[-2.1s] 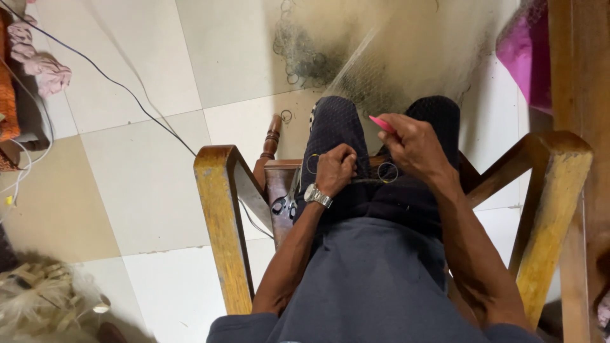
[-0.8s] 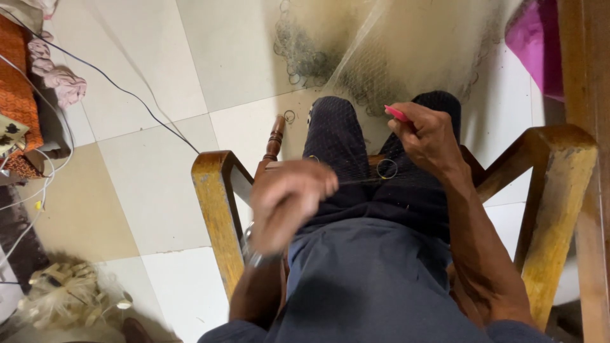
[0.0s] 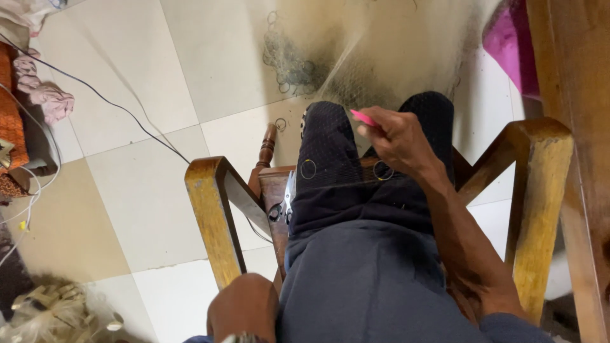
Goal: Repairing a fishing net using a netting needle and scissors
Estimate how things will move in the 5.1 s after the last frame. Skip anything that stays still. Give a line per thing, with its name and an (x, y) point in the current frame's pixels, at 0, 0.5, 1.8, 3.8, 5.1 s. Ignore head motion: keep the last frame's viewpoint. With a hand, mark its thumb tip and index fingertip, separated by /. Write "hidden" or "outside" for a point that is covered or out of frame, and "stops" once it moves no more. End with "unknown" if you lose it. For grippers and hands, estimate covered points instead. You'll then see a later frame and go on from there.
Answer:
pink netting needle: (365, 119) (262, 139) (380, 167) (406, 198) (449, 172)
black-handled metal scissors: (285, 204) (285, 204) (285, 204) (285, 204) (291, 186)
fine mesh fishing net with rings: (351, 162) (350, 176) (357, 166) (351, 160) (351, 160)
left hand: (304, 217)/(314, 215) (342, 160)/(338, 168) (343, 164)/(351, 158) unknown
right hand: (360, 124)/(356, 120) (277, 141)/(264, 142) (376, 173)/(370, 165) (409, 204)/(395, 199) (361, 204)/(351, 198)

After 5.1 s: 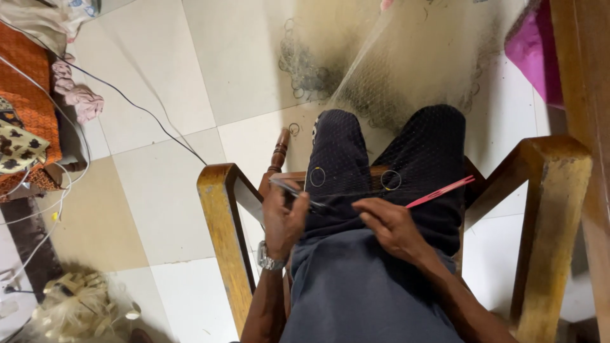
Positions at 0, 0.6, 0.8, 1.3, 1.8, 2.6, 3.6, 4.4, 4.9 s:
black-handled metal scissors: (295, 193) (382, 215) (400, 212) (419, 185) (410, 193) (396, 187) (403, 185) (442, 194) (448, 214)
fine mesh fishing net with rings: (358, 171) (358, 171) (358, 171) (374, 163) (370, 166) (368, 168) (366, 167) (368, 166) (376, 169)
left hand: (305, 193)/(301, 189) (383, 205)/(381, 195) (385, 191)/(384, 178) (372, 156)/(371, 159) (366, 166)/(368, 166) (365, 169)/(367, 168) (361, 167)/(365, 166) (361, 159)/(361, 159) (374, 178)/(382, 169)
right hand: (364, 214)/(354, 208) (388, 241)/(378, 209) (403, 231)/(393, 205) (423, 215)/(421, 195) (419, 223)/(417, 207) (404, 210)/(405, 205) (412, 203)/(416, 208) (443, 218)/(430, 209) (441, 241)/(436, 223)

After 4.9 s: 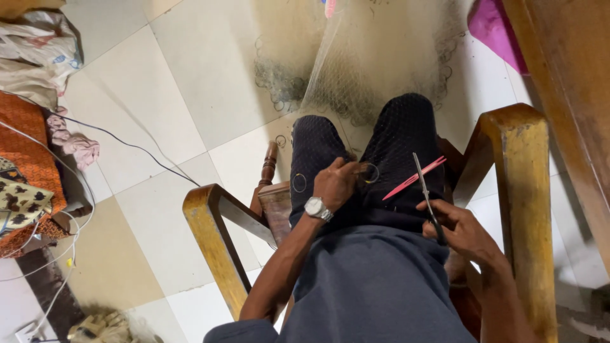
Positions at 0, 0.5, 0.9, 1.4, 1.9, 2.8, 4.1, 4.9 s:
black-handled metal scissors: (427, 198) (430, 199) (390, 200) (375, 203) (363, 195) (364, 197) (359, 194) (300, 195)
fine mesh fishing net with rings: (355, 166) (351, 170) (344, 173) (340, 173) (341, 176) (339, 178) (339, 180) (335, 167)
left hand: (353, 175)/(359, 165) (351, 180)/(350, 182) (340, 185)/(341, 187) (339, 187)/(336, 189) (342, 192)/(340, 194) (341, 193)/(339, 196) (341, 196)/(339, 200) (351, 221)/(348, 220)
right hand: (423, 226)/(418, 209) (423, 225)/(420, 205) (396, 223)/(393, 212) (385, 219)/(378, 223) (375, 206)/(368, 212) (377, 209)/(371, 213) (375, 206)/(368, 212) (326, 212)/(327, 196)

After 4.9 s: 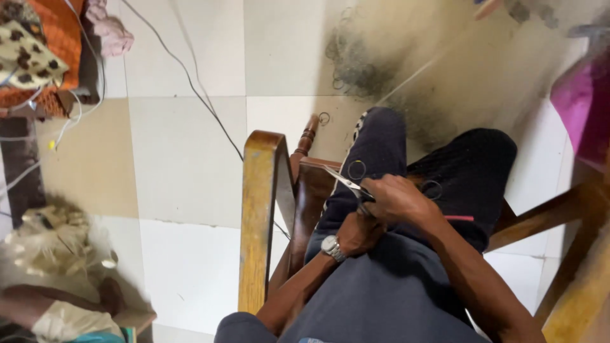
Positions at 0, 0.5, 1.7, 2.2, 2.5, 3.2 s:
pink netting needle: (457, 218) (457, 218) (457, 218) (423, 184) (450, 200) (453, 189)
black-handled metal scissors: (349, 184) (295, 195) stops
fine mesh fishing net with rings: (383, 166) (379, 167) (378, 171) (380, 172) (388, 173) (398, 163)
left hand: (384, 223)/(380, 222) (379, 224)/(372, 227) (365, 200)/(364, 200) (357, 184)/(357, 183) (359, 181)/(359, 180) (390, 199)/(388, 167)
right hand: (366, 208)/(368, 192) (316, 181)/(315, 184) (410, 193)/(405, 181) (402, 180)/(397, 178) (424, 201)/(416, 199) (435, 206)/(435, 216)

